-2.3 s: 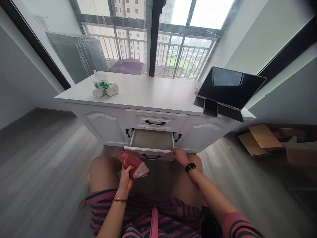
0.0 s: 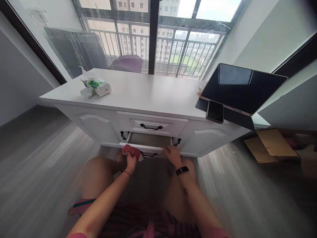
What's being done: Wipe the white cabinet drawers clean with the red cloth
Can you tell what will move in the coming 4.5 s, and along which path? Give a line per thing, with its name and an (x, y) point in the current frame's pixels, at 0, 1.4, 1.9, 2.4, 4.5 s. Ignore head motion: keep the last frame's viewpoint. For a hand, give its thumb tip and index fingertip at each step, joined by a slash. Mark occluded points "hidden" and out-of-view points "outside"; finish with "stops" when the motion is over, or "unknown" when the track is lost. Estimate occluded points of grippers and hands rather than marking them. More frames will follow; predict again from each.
red cloth: (132, 152) (131, 150) (130, 150) (146, 165) (131, 185)
white drawer with black handle: (148, 151) hidden hidden (148, 140) (148, 140)
left hand: (138, 154)/(134, 152) (128, 152)/(128, 149) (126, 152)/(125, 150) (142, 167)/(144, 160) (130, 174)/(133, 164)

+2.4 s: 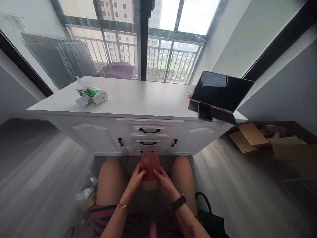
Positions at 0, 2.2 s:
red cloth: (150, 168) (142, 188)
left hand: (146, 170)/(147, 163) (140, 177)/(139, 168)
right hand: (154, 170)/(151, 164) (147, 204)/(145, 187)

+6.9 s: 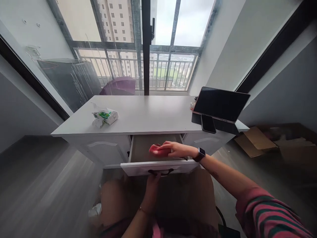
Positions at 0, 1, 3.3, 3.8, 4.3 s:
red cloth: (159, 151) (129, 159) (196, 158) (192, 168) (188, 178)
white drawer with black handle: (160, 169) (162, 160) (160, 159) (158, 149) (159, 140)
left hand: (160, 173)/(160, 173) (156, 160)/(155, 155) (158, 165)/(157, 166) (156, 152)/(154, 154) (157, 143)/(156, 145)
right hand: (170, 156)/(158, 151) (139, 168)/(131, 165) (197, 159)/(194, 157) unknown

